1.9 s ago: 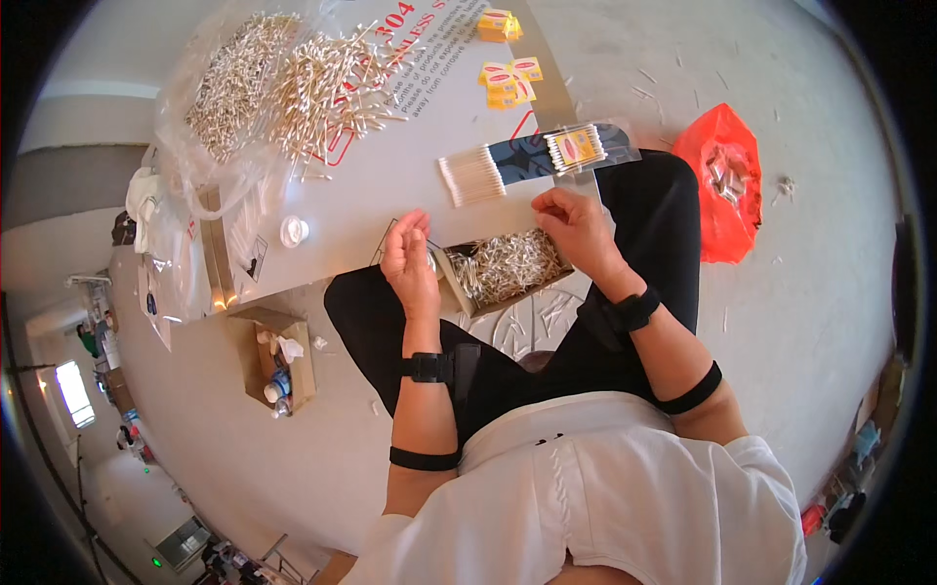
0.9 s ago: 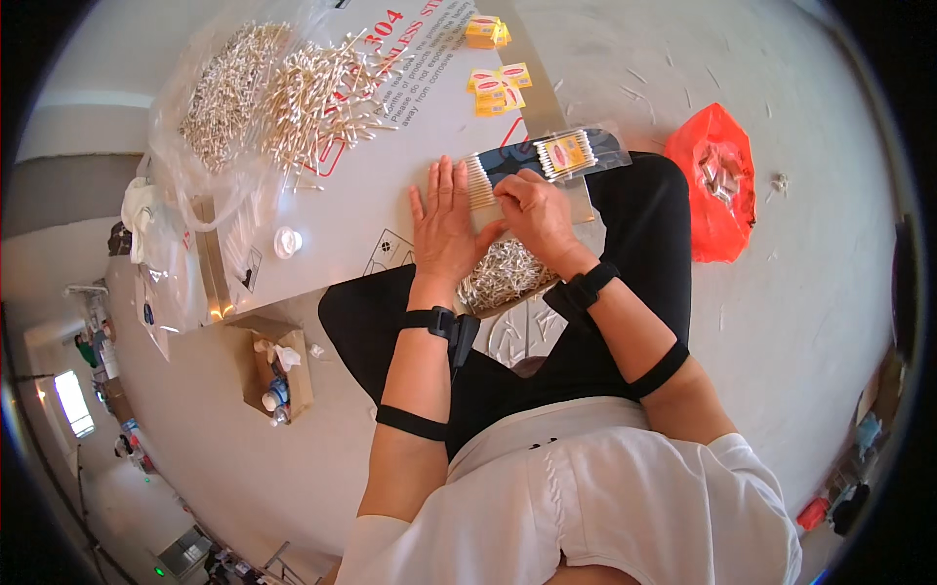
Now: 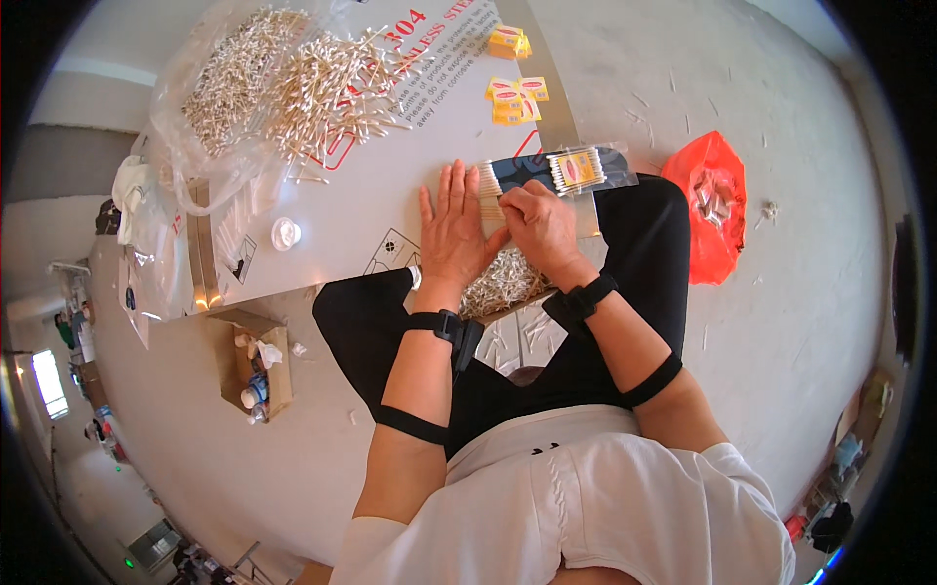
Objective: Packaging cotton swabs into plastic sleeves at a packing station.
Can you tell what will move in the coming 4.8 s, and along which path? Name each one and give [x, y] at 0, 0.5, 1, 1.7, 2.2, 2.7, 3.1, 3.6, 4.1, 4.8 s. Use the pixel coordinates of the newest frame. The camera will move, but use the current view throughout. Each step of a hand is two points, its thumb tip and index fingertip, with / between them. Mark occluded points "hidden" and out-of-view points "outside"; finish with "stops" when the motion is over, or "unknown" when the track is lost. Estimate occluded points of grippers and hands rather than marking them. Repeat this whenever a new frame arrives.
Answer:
row of cotton swabs: [482, 192] [482, 192] [483, 192] [484, 192] [485, 191] [482, 195] [483, 193] [481, 196] [485, 197] [520, 180]
right hand: [509, 206]/[507, 207] [510, 197]/[505, 191] [507, 190]/[503, 184] [508, 182]/[500, 170] [505, 180]/[497, 174] [509, 213]/[493, 171] [510, 209]/[495, 172] [485, 178]/[474, 156] [484, 126]/[484, 114] [566, 198]/[581, 145]

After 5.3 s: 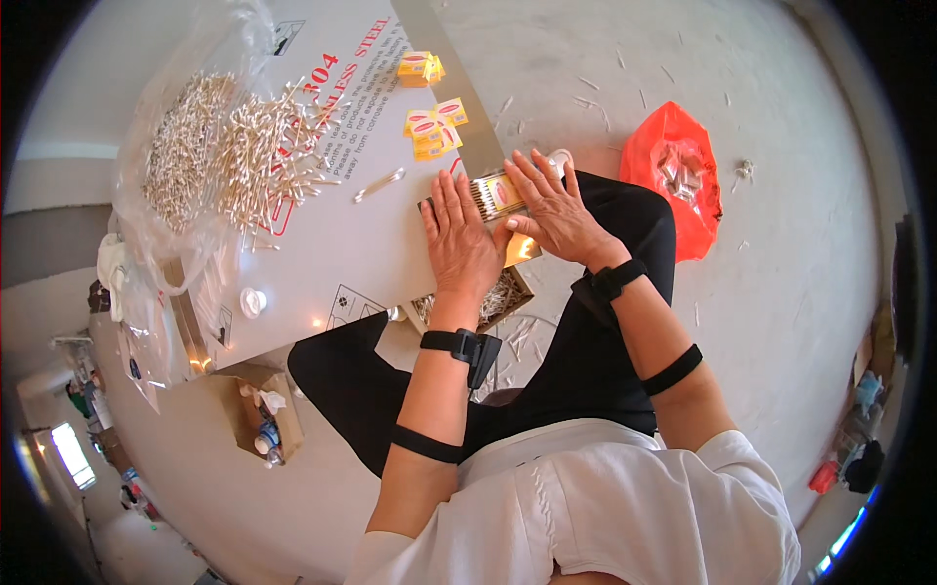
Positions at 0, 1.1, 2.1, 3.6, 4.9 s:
flat dark guide strip: [477, 200] [471, 205] [472, 206] [449, 213] [482, 201]
row of cotton swabs: [474, 200] [470, 203] [474, 203] [506, 189] hidden
left hand: [511, 218]/[456, 176] [430, 194]/[418, 166] [427, 192]/[411, 167] [454, 174]/[452, 147] [314, 196]/[290, 181]
right hand: [504, 226]/[511, 164] [533, 168]/[530, 172] [527, 170]/[522, 177] [533, 164]/[521, 163] [418, 234]/[412, 224]

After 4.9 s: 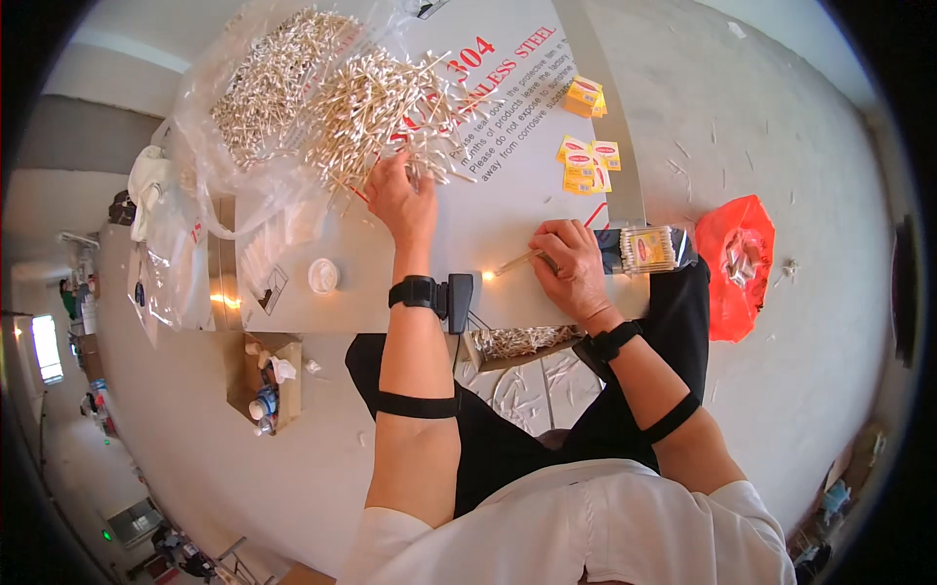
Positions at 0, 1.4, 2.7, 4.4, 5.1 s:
bunch of wooden cotton swabs: [413, 161] [508, 226] [494, 218] [504, 215] [515, 237]
left hand: [428, 179]/[409, 155] [493, 241]/[495, 215] [471, 220]/[466, 209] [474, 204]/[476, 194] unknown
right hand: [540, 259]/[540, 249] [536, 251]/[549, 207] [529, 220]/[530, 216] [533, 235]/[533, 230] [546, 198]/[539, 176]

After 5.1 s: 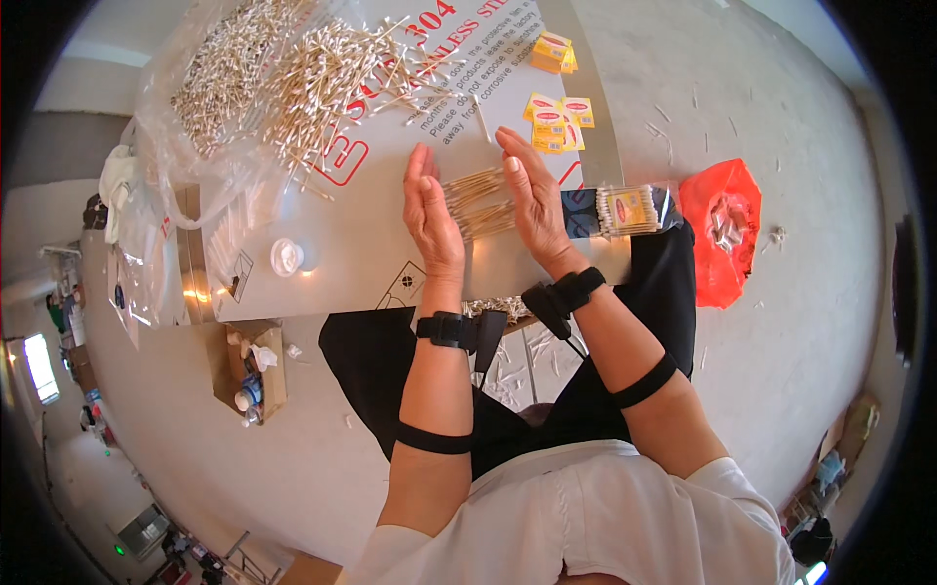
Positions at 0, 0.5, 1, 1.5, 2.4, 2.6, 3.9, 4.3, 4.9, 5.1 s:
bunch of wooden cotton swabs: [477, 203] [482, 205] [489, 199] [499, 213] [501, 204] [498, 209] [491, 205] [503, 202] stops
right hand: [508, 159]/[500, 136] [537, 157]/[516, 139] [545, 173]/[529, 159] [549, 173]/[527, 161] [541, 156]/[520, 139] [516, 144]/[492, 139] [532, 158]/[513, 137] [548, 153]/[520, 139] stops

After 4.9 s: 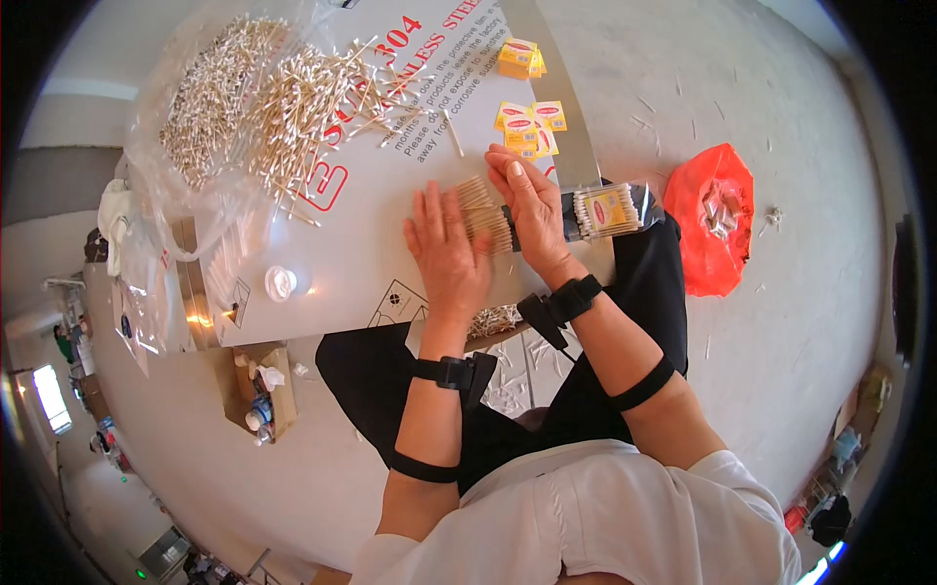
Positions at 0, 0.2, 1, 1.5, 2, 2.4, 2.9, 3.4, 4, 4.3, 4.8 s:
left hand: [488, 232]/[450, 191] [457, 216]/[458, 202] [465, 208]/[463, 197] [421, 201]/[419, 195] [431, 261]/[420, 248] [472, 210]/[469, 198] [480, 327]/[476, 321] [388, 241]/[372, 210] [385, 179]/[402, 146] [399, 180]/[411, 148] [498, 239]/[449, 183]
right hand: [515, 162]/[489, 155] [519, 162]/[493, 155] [517, 161]/[493, 152] [503, 189]/[506, 186] [502, 197]/[510, 197] [500, 192]/[505, 197] [538, 281]/[542, 284] [548, 185]/[536, 159] [503, 169]/[494, 147] [481, 163]/[474, 142] [562, 188]/[534, 178]

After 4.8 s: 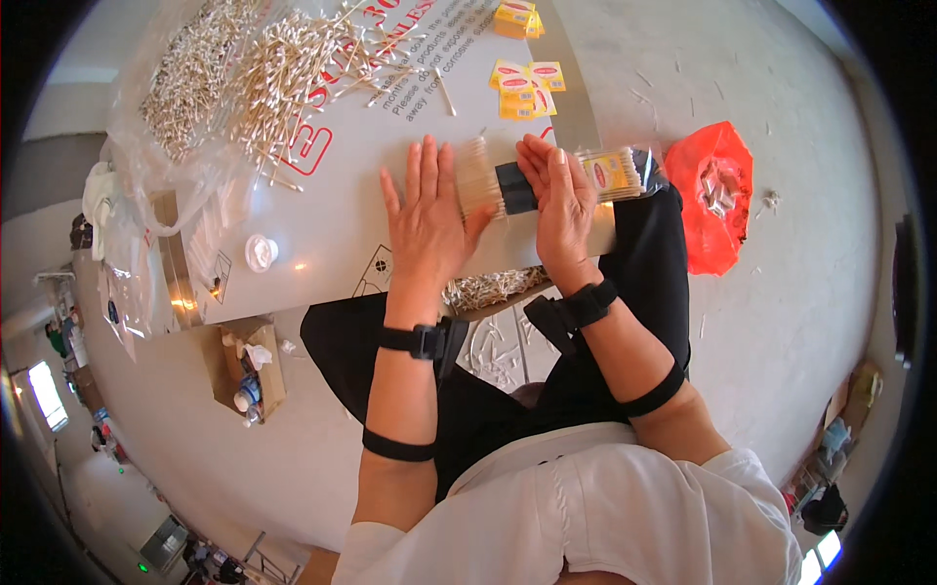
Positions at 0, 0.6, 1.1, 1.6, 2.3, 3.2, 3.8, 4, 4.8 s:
left hand: [490, 204]/[439, 145] [489, 202]/[443, 150] [485, 196]/[444, 144] [409, 160]/[398, 127] [450, 255]/[431, 222] [425, 198]/[418, 183] [397, 178]/[392, 174] [407, 194]/[399, 185] [412, 177]/[407, 178]
right hand: [560, 149]/[529, 140] [536, 153]/[518, 146] [530, 134]/[506, 123] [513, 138]/[500, 115] [550, 231]/[547, 214] [542, 270]/[536, 246] [546, 260]/[541, 242] stops

